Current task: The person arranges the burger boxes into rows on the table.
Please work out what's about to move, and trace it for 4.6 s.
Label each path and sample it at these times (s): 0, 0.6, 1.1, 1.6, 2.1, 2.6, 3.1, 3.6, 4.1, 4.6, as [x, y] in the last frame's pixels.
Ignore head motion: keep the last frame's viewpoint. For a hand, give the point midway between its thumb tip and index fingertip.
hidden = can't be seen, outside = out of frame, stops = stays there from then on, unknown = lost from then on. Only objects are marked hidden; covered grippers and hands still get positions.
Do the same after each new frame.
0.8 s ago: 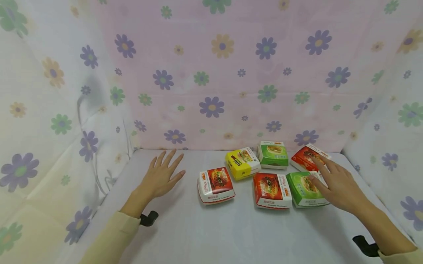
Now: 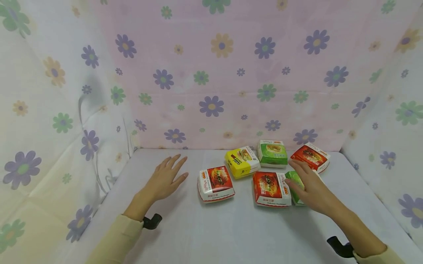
left hand: [183, 165] [188, 167] [193, 168] [197, 168] [200, 169] [201, 172] [200, 177] [197, 179] [196, 173] [199, 173]
right hand: [281, 171] [265, 176] [244, 180] [232, 184] [226, 183] [223, 183] [224, 181] [224, 179] [225, 189] [220, 193]

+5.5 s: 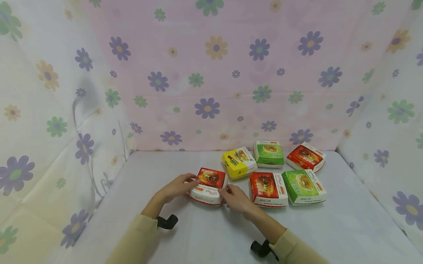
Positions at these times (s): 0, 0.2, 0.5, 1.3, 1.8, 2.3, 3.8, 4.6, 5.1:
red and white burger box: [208, 186] [208, 185] [208, 185] [202, 159] [197, 154] [196, 156] [198, 159] stops
left hand: [194, 180] [194, 181] [194, 181] [187, 156] [182, 151] [183, 153] [178, 153] [188, 157] [205, 168]
right hand: [216, 189] [217, 186] [217, 185] [211, 159] [203, 153] [204, 155] [206, 160] [211, 169] [233, 165]

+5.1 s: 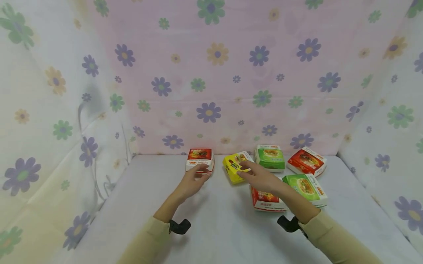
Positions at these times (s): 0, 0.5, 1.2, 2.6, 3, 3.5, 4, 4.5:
left hand: [206, 171] [219, 174] [226, 171] [220, 168] [222, 171] [221, 166] [223, 168] [226, 170]
right hand: [233, 168] [247, 157] [242, 150] [243, 152] [239, 153] [241, 159] stops

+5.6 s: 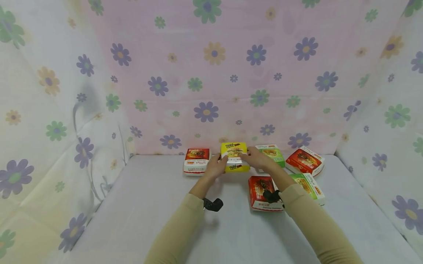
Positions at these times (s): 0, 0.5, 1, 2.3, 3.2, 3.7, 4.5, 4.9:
yellow burger box: [235, 157] [228, 155] [216, 162] [191, 192] stops
left hand: [220, 155] [214, 152] [202, 160] [174, 190] [172, 193] [166, 188] [186, 184] [217, 188]
right hand: [237, 155] [234, 152] [222, 163] [196, 195] [196, 199] [209, 196] [255, 187] [267, 175]

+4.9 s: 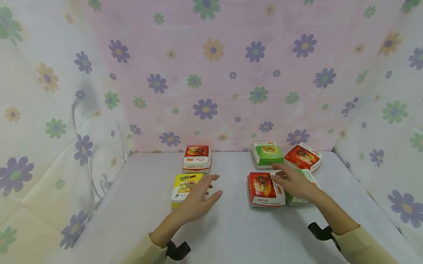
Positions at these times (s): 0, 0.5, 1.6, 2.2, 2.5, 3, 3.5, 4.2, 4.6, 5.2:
red and white burger box: [266, 189] [267, 189] [264, 189] [259, 190] [259, 190] [258, 190] [257, 189] [254, 187] [251, 184] [242, 166]
left hand: [217, 185] [242, 188] [246, 189] [237, 180] [237, 186] [239, 190] [239, 187] [236, 183] [233, 179] [225, 161]
right hand: [266, 172] [262, 170] [258, 176] [260, 178] [257, 172] [254, 175] [256, 176] [261, 180] [257, 178] [250, 161]

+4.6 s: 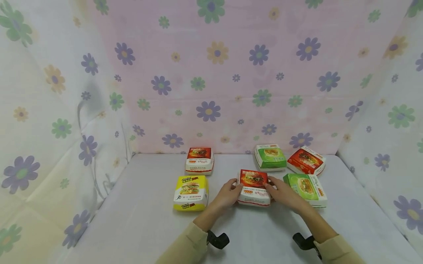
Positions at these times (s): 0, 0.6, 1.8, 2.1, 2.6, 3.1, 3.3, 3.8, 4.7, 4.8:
red and white burger box: [254, 187] [245, 168] [239, 155] [241, 156] stops
left hand: [236, 181] [227, 163] [223, 152] [225, 153] [226, 155] [223, 155] [225, 153] [244, 159] [273, 185] [275, 186]
right hand: [260, 181] [253, 163] [247, 150] [249, 151] [250, 152] [250, 151] [250, 151] [258, 161] [304, 176] [310, 176]

